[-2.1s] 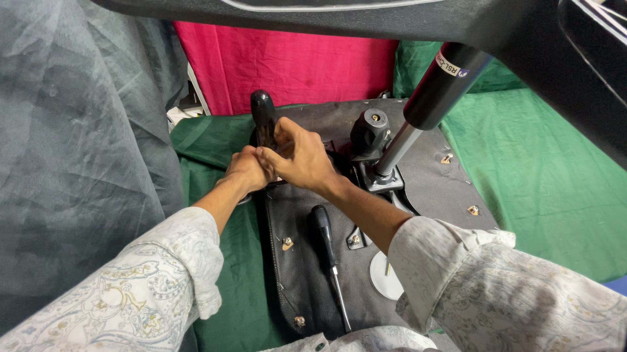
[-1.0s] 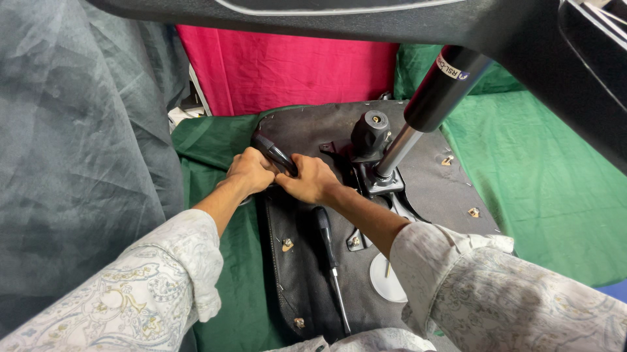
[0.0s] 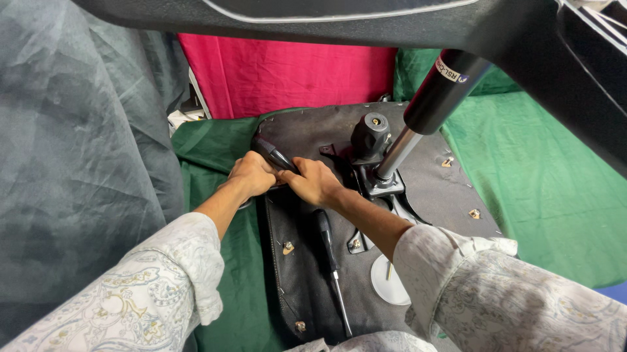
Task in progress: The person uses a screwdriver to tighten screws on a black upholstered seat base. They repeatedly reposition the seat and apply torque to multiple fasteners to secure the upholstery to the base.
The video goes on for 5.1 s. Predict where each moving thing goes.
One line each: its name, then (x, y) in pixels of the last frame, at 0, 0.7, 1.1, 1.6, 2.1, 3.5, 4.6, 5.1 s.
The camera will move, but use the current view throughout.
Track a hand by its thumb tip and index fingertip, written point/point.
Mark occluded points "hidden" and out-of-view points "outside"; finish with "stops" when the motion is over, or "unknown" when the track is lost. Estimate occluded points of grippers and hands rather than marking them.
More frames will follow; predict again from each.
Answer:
screwdriver with black and amber handle: (282, 162) (286, 135) (283, 118) (283, 138) (285, 141) (260, 139) (282, 164) (287, 168)
left hand: (276, 179)/(275, 175) (272, 179)/(273, 178) (272, 178)/(273, 177) (270, 178)/(270, 177) (268, 177)/(270, 175) (280, 180)/(262, 169) stops
right hand: (282, 174)/(291, 178) (280, 148)/(289, 150) (266, 128)/(277, 125) (271, 146)/(278, 144) (276, 147)/(276, 148) (257, 157)/(266, 154) (281, 182)/(298, 181) (286, 184)/(300, 182)

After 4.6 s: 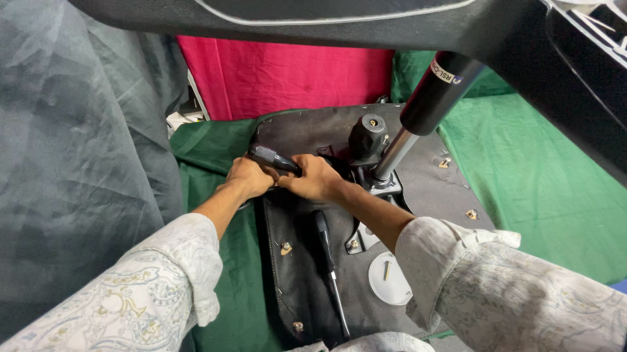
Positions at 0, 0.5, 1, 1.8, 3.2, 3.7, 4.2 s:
screwdriver with black and amber handle: (282, 164) (287, 168) (285, 157) (276, 141) (265, 139) (282, 144) (263, 138)
right hand: (280, 182)/(298, 181) (286, 184)/(300, 183) (279, 166)/(294, 167) (262, 147)/(267, 142) (257, 158)/(275, 149) stops

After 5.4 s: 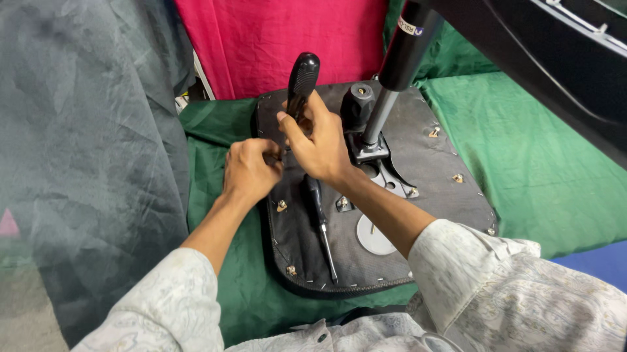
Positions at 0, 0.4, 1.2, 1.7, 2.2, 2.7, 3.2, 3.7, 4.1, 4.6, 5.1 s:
screwdriver with black and amber handle: (295, 106) (295, 145) (283, 158) (283, 151) (283, 159) (282, 158) (278, 160) (281, 161) (276, 168) (289, 166) (284, 163)
left hand: (276, 159)/(279, 150) (293, 206)/(282, 191) (285, 200)/(279, 198) (284, 206)/(280, 201) (288, 204)/(278, 201) (286, 205)/(279, 206) (288, 203)/(278, 201) (283, 202)/(278, 202) (286, 202)/(280, 201) (285, 202)/(281, 200) (293, 200)/(285, 197)
right hand: (281, 116)/(288, 104) (285, 156)/(288, 147) (274, 175)/(283, 164) (272, 168)/(281, 156) (273, 176)/(281, 156) (270, 179)/(280, 161) (270, 176)/(292, 172) (268, 178)/(277, 159) (265, 182)/(287, 175) (273, 179)/(283, 170) (276, 179)/(287, 177)

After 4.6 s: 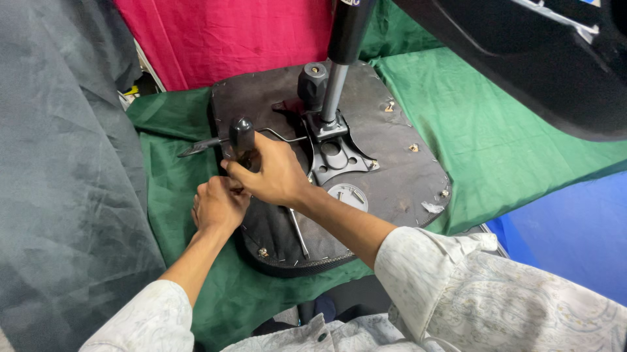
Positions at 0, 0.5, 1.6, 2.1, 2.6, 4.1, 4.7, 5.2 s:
screwdriver with black and amber handle: (243, 152) (237, 148) (293, 186) (283, 191) (282, 206) (281, 198) (278, 199) (271, 201)
left hand: (247, 189)/(244, 188) (256, 187)/(248, 185) (273, 242)/(268, 227) (279, 239)/(270, 232) stops
right hand: (226, 167)/(238, 156) (230, 166)/(244, 163) (279, 204)/(281, 194) (270, 212)/(274, 203) (274, 221)/(275, 212) (273, 218)/(273, 201) (261, 219)/(279, 201) (270, 219)/(270, 209)

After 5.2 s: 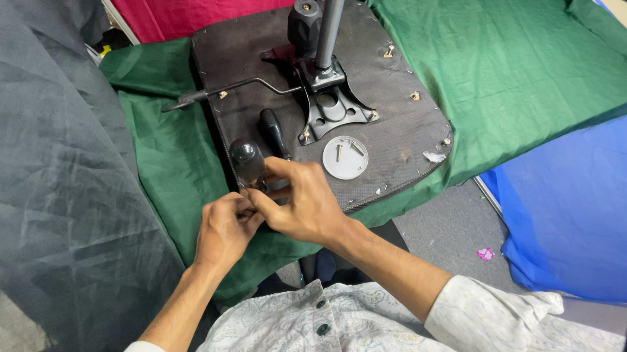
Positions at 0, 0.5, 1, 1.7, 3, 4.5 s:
screwdriver with black and amber handle: (251, 172) (258, 166) (257, 167) (257, 160) (242, 173) (232, 175)
right hand: (250, 193)/(250, 181) (242, 193)/(263, 176) (251, 193)/(254, 180) (254, 186)/(251, 169) (244, 195)/(245, 186) (236, 198)/(247, 180)

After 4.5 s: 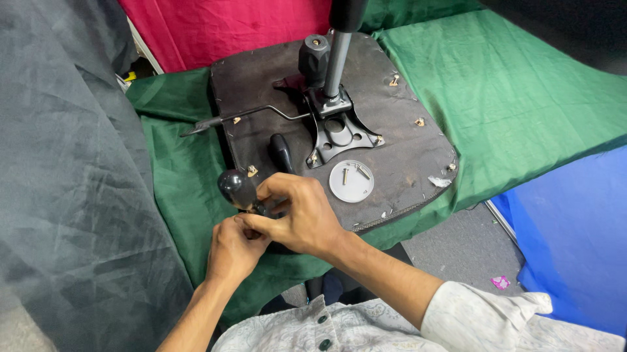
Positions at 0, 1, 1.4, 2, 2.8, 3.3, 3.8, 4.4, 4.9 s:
screwdriver with black and amber handle: (243, 197) (249, 192) (256, 188) (369, 150) (377, 145) (366, 122) (322, 63) (307, 49) (308, 56)
small metal screw: (345, 176) (345, 176) (345, 176) (345, 176) (337, 155) (332, 144) (287, 77) (272, 71) (277, 71)
left hand: (268, 229)/(255, 235) (269, 229)/(262, 228) (271, 224)/(267, 221) (295, 202)/(288, 188) (348, 177)/(347, 167) (330, 145)/(333, 139) (289, 84)/(282, 79) (271, 75)/(266, 71) (277, 78)/(273, 73)
right hand: (246, 218)/(257, 201) (249, 213)/(256, 202) (246, 204)/(278, 207) (346, 158)/(352, 143) (360, 155)/(364, 142) (343, 128)/(348, 121) (306, 61)/(310, 37) (285, 55)/(300, 39) (291, 64)/(304, 52)

